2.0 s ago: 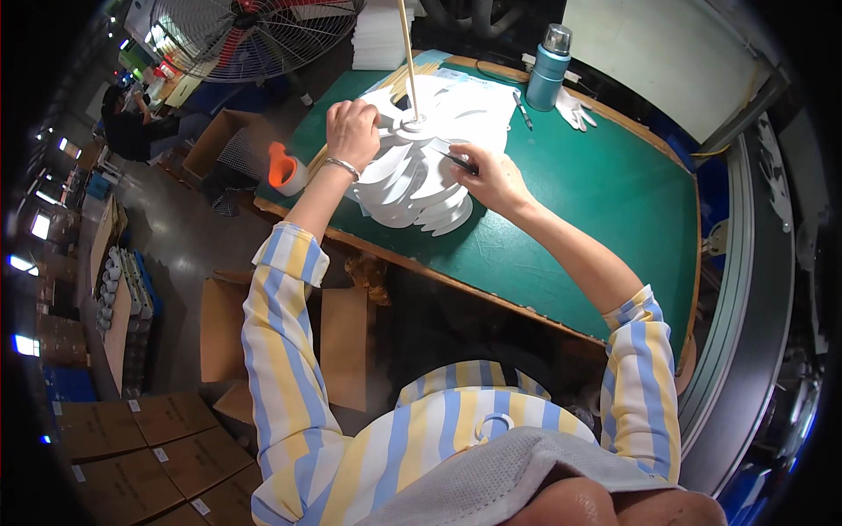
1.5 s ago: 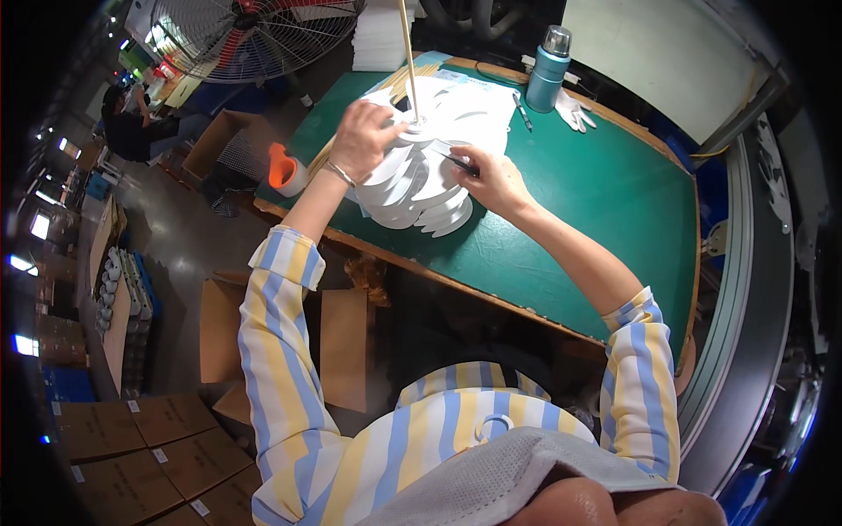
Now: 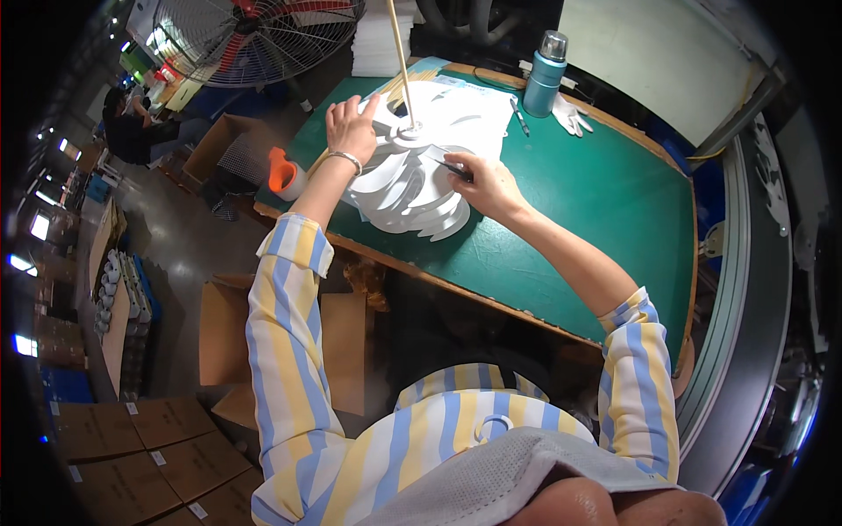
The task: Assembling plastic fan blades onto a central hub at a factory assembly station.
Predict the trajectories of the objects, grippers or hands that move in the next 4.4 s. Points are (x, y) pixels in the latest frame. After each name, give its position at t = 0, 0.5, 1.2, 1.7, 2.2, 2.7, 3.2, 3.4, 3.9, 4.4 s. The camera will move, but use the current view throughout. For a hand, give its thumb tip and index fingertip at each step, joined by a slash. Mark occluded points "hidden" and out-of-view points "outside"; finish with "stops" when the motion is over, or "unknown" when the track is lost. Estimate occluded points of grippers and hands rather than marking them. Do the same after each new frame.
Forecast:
black trimming knife: (455, 170) (493, 173) (561, 217) (560, 220) (561, 222) (562, 223) (555, 232) (571, 241) (571, 236) (571, 233)
left hand: (368, 126)/(380, 104) (379, 121)/(368, 128) (388, 153)/(390, 147) (399, 168)/(397, 141) (388, 191)/(388, 146) (394, 199)/(407, 165) (390, 209)/(404, 176) (411, 211)/(412, 180) (425, 239)/(405, 214) (432, 236)/(411, 209)
right hand: (451, 178)/(448, 158) (479, 176)/(484, 159) (549, 220)/(549, 213) (547, 225)/(546, 219) (548, 227)/(547, 223) (549, 227)/(548, 224) (541, 234)/(540, 233) (563, 240)/(561, 237) stops

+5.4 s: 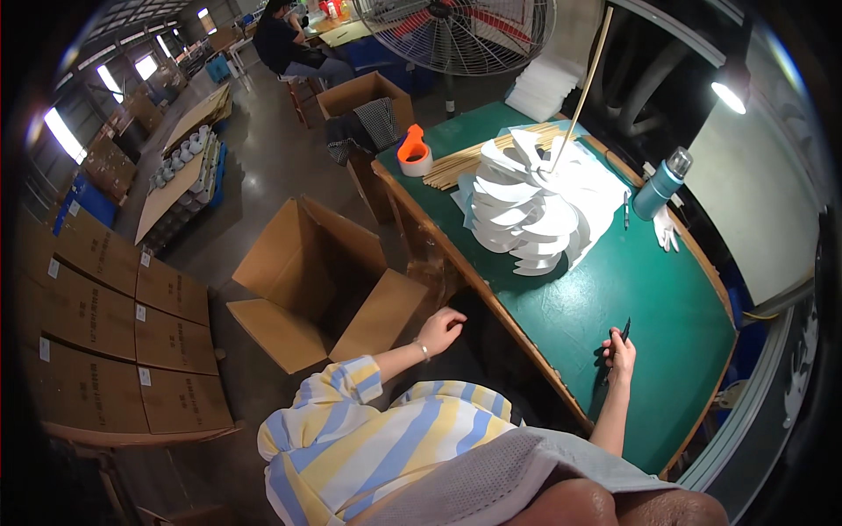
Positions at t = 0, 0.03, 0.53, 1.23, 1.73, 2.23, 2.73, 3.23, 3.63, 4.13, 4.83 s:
black trimming knife: (625, 333) (625, 334) (619, 333) (601, 333) (613, 329) (625, 330) (740, 449) (768, 424) hidden hidden hidden
white seven-blade plastic fan: hidden hidden hidden hidden hidden hidden (796, 399) (796, 399) (787, 393) (769, 442) (604, 358)
left hand: (459, 327)/(463, 321) (452, 333)/(455, 327) (394, 396)/(391, 400) (448, 403)/(444, 408) (437, 368)/(439, 372) (493, 366)/(481, 335) (486, 363)/(490, 330) (480, 359)/(476, 330) (494, 332)/(495, 308) (477, 345)/(481, 318) (591, 375)/(602, 346)
right hand: (615, 332)/(611, 331) (615, 332)/(612, 330) (607, 334)/(603, 337) (589, 335)/(584, 343) (598, 333)/(595, 340) (619, 333)/(621, 349) (756, 429)/(753, 428) (777, 414)/(774, 413) (772, 406)/(769, 409) (752, 454)/(749, 454) (598, 433)/(590, 429)

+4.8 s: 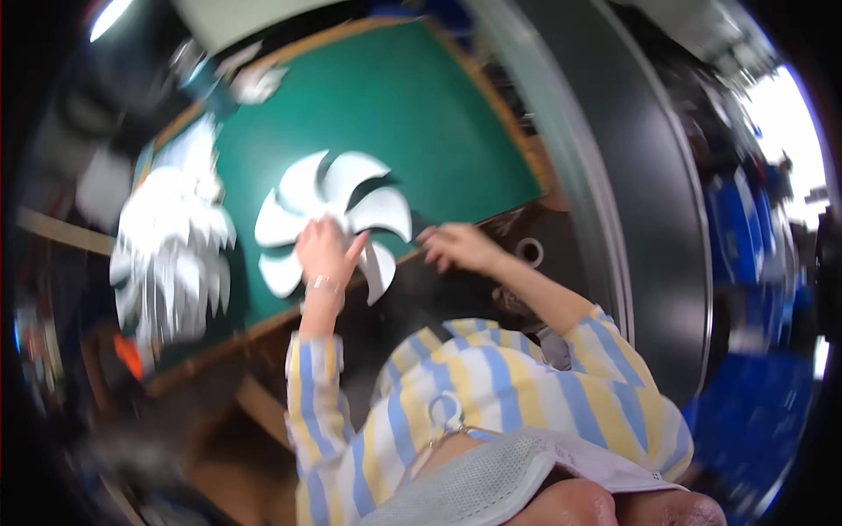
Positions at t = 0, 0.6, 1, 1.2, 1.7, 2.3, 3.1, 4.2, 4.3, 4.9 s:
black trimming knife: hidden (401, 212) (390, 242) (382, 249) (383, 252) (374, 251) (373, 257) stops
white seven-blade plastic fan: (331, 224) (342, 267) (340, 267) (340, 264) stops
left hand: (354, 235)/(325, 215) (368, 265)/(330, 237) (370, 277)/(335, 241) (369, 271)/(325, 245) (364, 279)/(326, 244) (363, 278)/(327, 245) (365, 265)/(325, 240) (373, 259)/(326, 246) (372, 258)/(326, 247) (369, 269)/(320, 241)
right hand: (430, 240)/(424, 243) (415, 219)/(403, 204) (402, 246)/(389, 237) (397, 252)/(385, 244) (399, 255)/(386, 248) stops

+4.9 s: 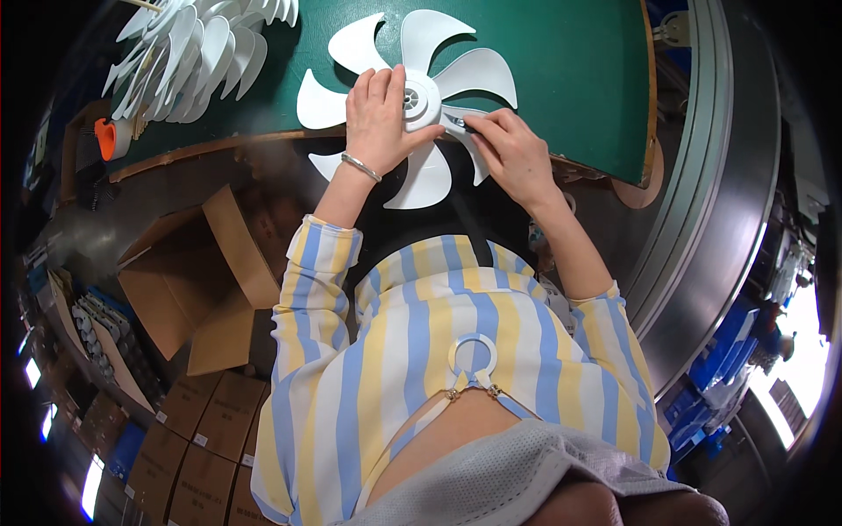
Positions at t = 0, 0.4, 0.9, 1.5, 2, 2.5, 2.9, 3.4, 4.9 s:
black trimming knife: (463, 124) (453, 123) (451, 121) (469, 117) (441, 128) (438, 129) (437, 127) (450, 122) (456, 113)
left hand: (437, 130)/(402, 69) (439, 129)/(402, 69) (438, 126)/(403, 70) (417, 132)/(408, 71) (420, 135)/(397, 72) unknown
right hand: (479, 137)/(470, 119) (468, 137)/(459, 120) (467, 136)/(457, 118) (486, 130)/(476, 114) (450, 136)/(434, 122) (447, 135)/(431, 123) (449, 133)/(433, 119) (467, 137)/(454, 120) (470, 127)/(460, 110)

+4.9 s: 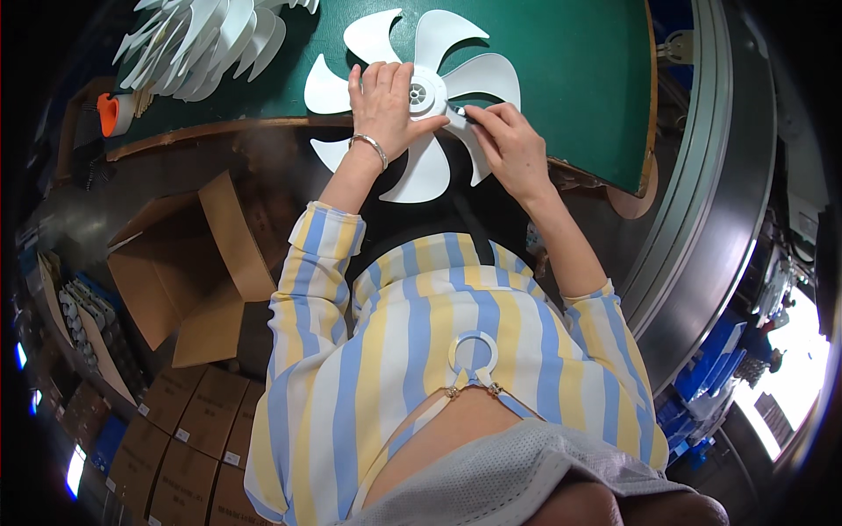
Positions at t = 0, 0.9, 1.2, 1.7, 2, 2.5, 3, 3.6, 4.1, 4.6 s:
black trimming knife: (466, 114) (448, 131) (448, 130) (448, 127) (464, 121) (455, 123) (456, 124) (471, 119) (456, 127) (457, 126)
left hand: (443, 121)/(411, 68) (428, 139)/(407, 73) (429, 137)/(407, 72) (428, 136)/(407, 74) (438, 135)/(411, 70) (445, 130)/(411, 68) (443, 128)/(411, 69) (426, 137)/(423, 73) (444, 134)/(415, 71) (441, 127)/(416, 73)
right hand: (478, 129)/(471, 112) (459, 142)/(442, 128) (459, 141)/(443, 127) (462, 137)/(448, 123) (479, 136)/(470, 119) (471, 138)/(462, 121) (471, 138)/(461, 121) (486, 133)/(478, 116) (469, 140)/(461, 124) (470, 139)/(460, 122)

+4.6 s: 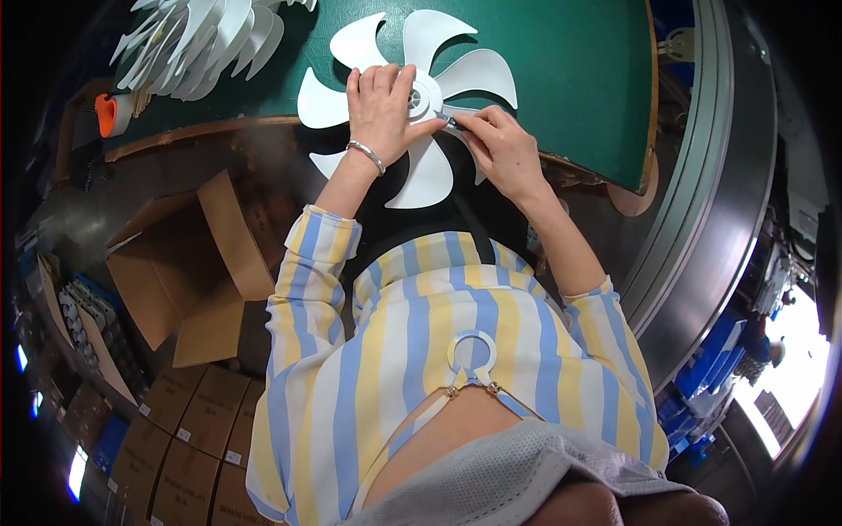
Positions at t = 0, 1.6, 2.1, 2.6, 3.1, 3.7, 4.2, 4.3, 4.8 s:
black trimming knife: (455, 122) (457, 119) (471, 119) (465, 155) (575, 84) (516, 111) (509, 111) (509, 112) (577, 88)
white seven-blade plastic fan: (409, 99) (410, 102) (410, 103) (412, 103) outside (426, 93) (417, 90) (417, 90) (458, 56)
left hand: (440, 123)/(413, 69) (442, 123)/(410, 71) (440, 114)/(410, 74) (405, 73)/(401, 74) (389, 74)/(381, 79) (424, 125)/(403, 60) (413, 127)/(394, 107) (412, 126)/(394, 113) (380, 103)/(374, 104)
right hand: (468, 135)/(458, 118) (469, 133)/(461, 117) (478, 131)/(475, 114) (452, 169)/(457, 152) (593, 91)/(583, 60) (494, 122)/(493, 119) (488, 121)/(486, 118) (487, 121)/(485, 118) (549, 85)/(541, 78)

